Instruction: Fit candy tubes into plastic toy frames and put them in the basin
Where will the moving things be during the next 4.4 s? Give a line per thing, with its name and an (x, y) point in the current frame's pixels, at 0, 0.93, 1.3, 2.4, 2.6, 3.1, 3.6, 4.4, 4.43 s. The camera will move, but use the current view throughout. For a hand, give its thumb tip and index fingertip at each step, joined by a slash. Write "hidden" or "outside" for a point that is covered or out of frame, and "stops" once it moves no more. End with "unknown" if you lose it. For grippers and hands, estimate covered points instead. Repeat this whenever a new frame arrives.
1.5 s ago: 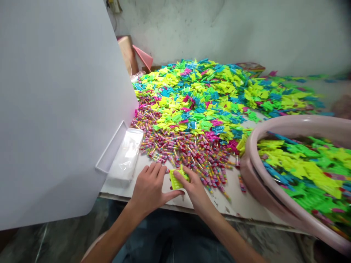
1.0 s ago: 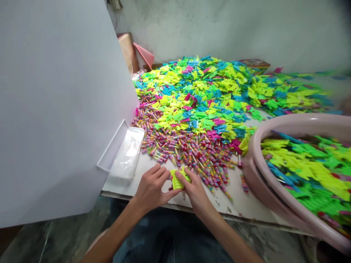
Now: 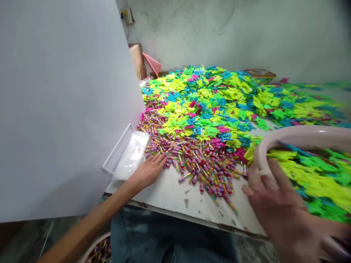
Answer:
blue plastic toy frame: hidden (200, 131) (205, 131) (193, 166) (193, 168) (191, 166) (192, 169) (186, 170) (186, 170)
pink candy tubes: hidden (154, 162) (155, 164) (173, 164) (175, 165) (172, 164) (174, 166) stops
left hand: (156, 168)/(167, 159) (161, 160)/(160, 164) (162, 160)/(162, 164) (179, 165)/(175, 174) (178, 167)/(175, 176) (177, 164)/(175, 174) (179, 168)/(178, 169) (183, 178)/(174, 167) (182, 177)/(174, 168)
right hand: (333, 206)/(258, 166) (198, 135)/(197, 128) (201, 129)/(200, 130) (186, 163)/(188, 167) (185, 165)/(186, 168) (183, 164)/(185, 168) (186, 163)/(183, 165) (181, 163)/(178, 169) (181, 163)/(178, 169)

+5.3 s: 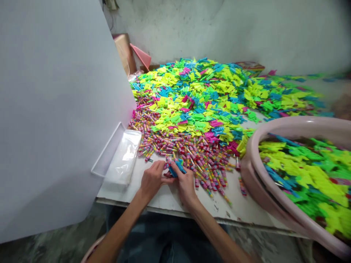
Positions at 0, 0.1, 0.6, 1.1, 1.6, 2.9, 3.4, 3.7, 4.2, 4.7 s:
blue plastic toy frame: (177, 168) (177, 168) (177, 168) (175, 166) (171, 163) (181, 158) (262, 148) hidden hidden hidden
left hand: (173, 174)/(167, 167) (172, 171)/(166, 165) (173, 174)/(166, 169) (170, 172)/(163, 165) (167, 172)/(163, 170) (164, 165)/(166, 164) (160, 159)/(159, 167) (148, 154)/(149, 157) (160, 161)/(159, 163) (162, 161)/(160, 162)
right hand: (172, 163)/(171, 169) (172, 162)/(172, 169) (172, 163)/(170, 167) (171, 160)/(167, 165) (167, 160)/(167, 167) (178, 154)/(177, 157) (265, 149)/(251, 140) (224, 143)/(211, 137) (197, 131)/(194, 123) unknown

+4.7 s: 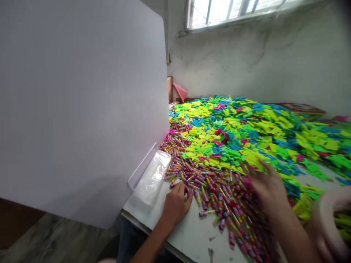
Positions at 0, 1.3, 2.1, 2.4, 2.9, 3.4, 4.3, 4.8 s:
bunch of yellow and green toy frames: hidden (213, 184) (211, 192) (206, 191) (210, 197) (210, 200) (216, 211) (216, 213)
pink candy tubes: hidden (188, 182) (187, 187) (184, 186) (189, 194) (186, 195) (192, 195) (192, 196)
left hand: (190, 192)/(187, 192) (198, 181)/(197, 178) (198, 189)/(191, 193) (193, 184)/(188, 188) (198, 195)/(195, 202) (195, 195)/(191, 199) (196, 200)/(198, 198) (194, 209)/(197, 198)

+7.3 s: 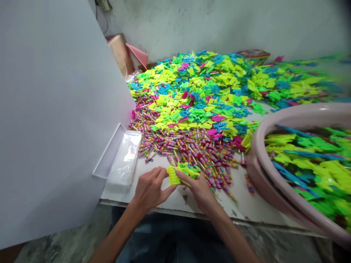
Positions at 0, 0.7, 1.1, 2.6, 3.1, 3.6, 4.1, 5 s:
bunch of yellow and green toy frames: (182, 173) (269, 157) (294, 164) (192, 170) (192, 171) (192, 172) (191, 173) (185, 173)
pink candy tubes: hidden (157, 182) (157, 179) (169, 172) (168, 172) (168, 172) (169, 171) (166, 170)
left hand: (176, 183)/(167, 179) (157, 177)/(157, 164) (156, 181)/(157, 179) (169, 170)/(174, 174) (170, 171)/(174, 169) (171, 172)/(175, 170) (170, 175)/(176, 170) (176, 182)/(172, 171)
right hand: (177, 172)/(175, 167) (281, 156)/(256, 149) (314, 152)/(281, 145) (185, 166)/(186, 161) (184, 166)/(186, 164) (184, 168)/(185, 166) (183, 169)/(183, 167) (177, 170)/(180, 167)

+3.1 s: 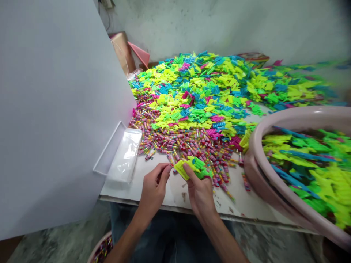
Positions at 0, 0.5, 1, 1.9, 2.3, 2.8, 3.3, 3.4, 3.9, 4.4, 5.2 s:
bunch of yellow and green toy frames: (191, 168) (192, 169) (190, 170) (184, 170) (182, 171) (180, 174) (179, 176) (181, 175) (183, 177) (181, 179) (181, 179)
left hand: (170, 168)/(173, 167) (171, 169)/(174, 168) (170, 171)/(175, 167) (176, 179)/(171, 168) (178, 179)/(167, 172) (175, 182)/(164, 174) (175, 184)/(164, 175) (175, 184)/(165, 176) (177, 186)/(166, 176) (176, 188)/(164, 180) (176, 186)/(164, 181)
right hand: (184, 164)/(185, 162) (184, 165)/(185, 163) (183, 166)/(183, 164) (177, 167)/(179, 164) (176, 168)/(176, 165) (173, 172)/(174, 167) (173, 172)/(173, 169) (173, 172)/(174, 172) (175, 175)/(176, 169) (174, 177)/(174, 171) (174, 175)/(174, 172)

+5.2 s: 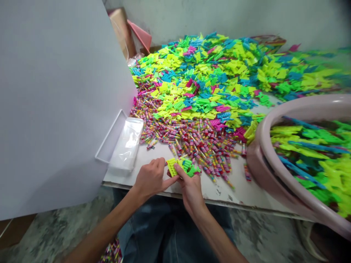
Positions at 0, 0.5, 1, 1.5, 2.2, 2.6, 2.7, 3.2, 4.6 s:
bunch of yellow and green toy frames: (182, 167) (181, 166) (196, 160) hidden hidden hidden hidden hidden hidden
green plastic toy frame: hidden hidden hidden (260, 165) (197, 168) (191, 171) (190, 174) (194, 173) (182, 173)
pink candy tubes: hidden hidden hidden hidden (173, 154) (177, 160) (177, 160) (178, 162) (172, 162)
left hand: (178, 174)/(165, 169) (176, 174)/(166, 174) (168, 156)/(164, 151) (152, 147)/(150, 147) (177, 156)/(179, 152) (181, 161)/(181, 159) (180, 160)/(183, 160) (182, 163)/(183, 160) (182, 182)/(175, 161)
right hand: (176, 164)/(175, 161) (174, 164)/(174, 160) (190, 161)/(190, 161) (278, 154)/(252, 157) (198, 164)/(193, 153) (189, 169)/(189, 165) (188, 170)/(188, 168) (189, 170)/(187, 173) (176, 167)/(178, 171)

